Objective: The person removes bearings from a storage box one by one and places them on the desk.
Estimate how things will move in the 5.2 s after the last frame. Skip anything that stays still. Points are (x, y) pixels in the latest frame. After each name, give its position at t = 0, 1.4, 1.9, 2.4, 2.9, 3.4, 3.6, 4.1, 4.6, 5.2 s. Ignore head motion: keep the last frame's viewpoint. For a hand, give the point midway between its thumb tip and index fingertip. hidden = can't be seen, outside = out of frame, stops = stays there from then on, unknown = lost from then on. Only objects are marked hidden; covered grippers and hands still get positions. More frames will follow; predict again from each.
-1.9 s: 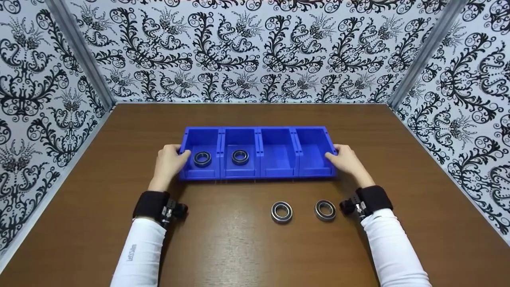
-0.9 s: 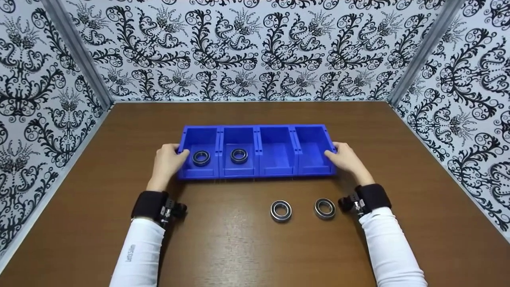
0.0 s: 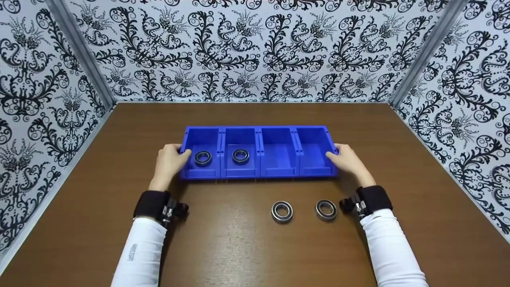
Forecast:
left hand: (187, 156) (195, 142) (211, 139) (231, 143) (245, 146) (251, 150) (251, 150) (250, 154) (248, 156) (246, 158)

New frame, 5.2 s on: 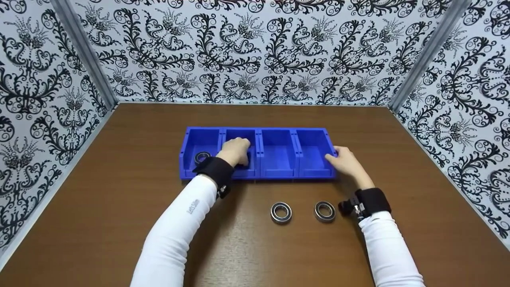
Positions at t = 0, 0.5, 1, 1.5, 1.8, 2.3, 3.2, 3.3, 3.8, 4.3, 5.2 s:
steel ball bearing: (242, 159) (242, 160) (242, 160) (242, 160) (241, 160) (242, 159) (243, 152) (243, 151) (243, 148) (244, 143) (245, 140)
left hand: (246, 159) (246, 160) (246, 159) (246, 157) (246, 157) (246, 159) (246, 155) (247, 155) (247, 153) (248, 151) (249, 147)

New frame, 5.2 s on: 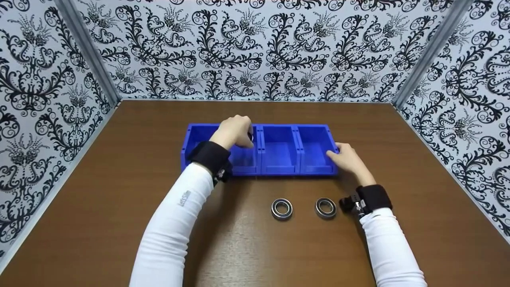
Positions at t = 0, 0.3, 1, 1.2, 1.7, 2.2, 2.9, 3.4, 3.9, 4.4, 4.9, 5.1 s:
steel ball bearing: (245, 136) (245, 136) (246, 136) (246, 138) (244, 141) (245, 147) (243, 159) (243, 168) (242, 177) (243, 187) (243, 195) (243, 198)
left hand: (250, 144) (250, 144) (251, 145) (251, 146) (246, 150) (248, 156) (248, 165) (248, 175) (246, 183) (249, 195) (248, 203) (248, 206)

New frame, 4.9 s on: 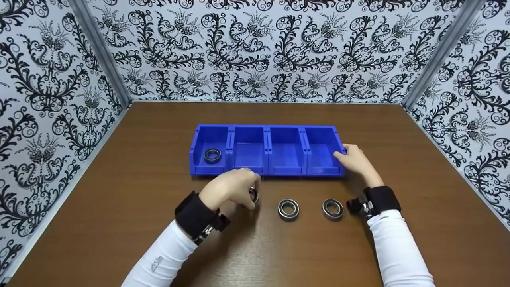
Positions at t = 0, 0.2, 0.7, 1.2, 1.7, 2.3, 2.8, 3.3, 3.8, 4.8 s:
steel ball bearing: (249, 195) (249, 198) (250, 206) (249, 208) stops
left hand: (254, 202) (254, 205) (254, 212) (253, 216) (251, 215) (252, 216) (253, 215) (245, 202) (230, 176) (219, 149)

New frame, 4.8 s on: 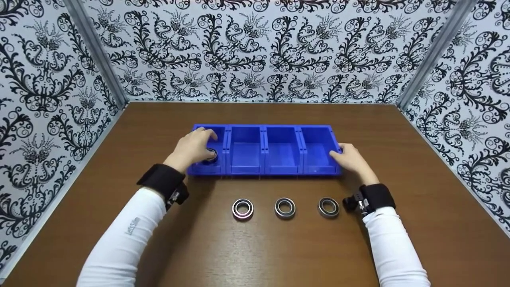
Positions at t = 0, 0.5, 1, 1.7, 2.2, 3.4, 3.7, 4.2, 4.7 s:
steel ball bearing: (209, 156) (209, 156) (209, 156) (209, 157) (209, 157) (210, 154) (211, 149) (211, 144) (209, 140)

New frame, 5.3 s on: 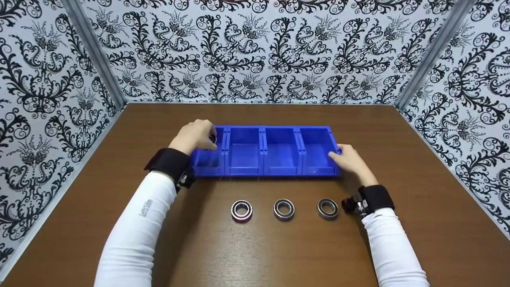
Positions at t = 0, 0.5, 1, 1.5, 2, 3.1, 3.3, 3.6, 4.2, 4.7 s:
steel ball bearing: (209, 138) (209, 137) (209, 137) (207, 139) (205, 144) (199, 162) (199, 166) (199, 172) (197, 183) (197, 190)
left hand: (215, 145) (216, 143) (215, 143) (212, 146) (210, 151) (205, 168) (205, 172) (204, 177) (202, 189) (203, 198)

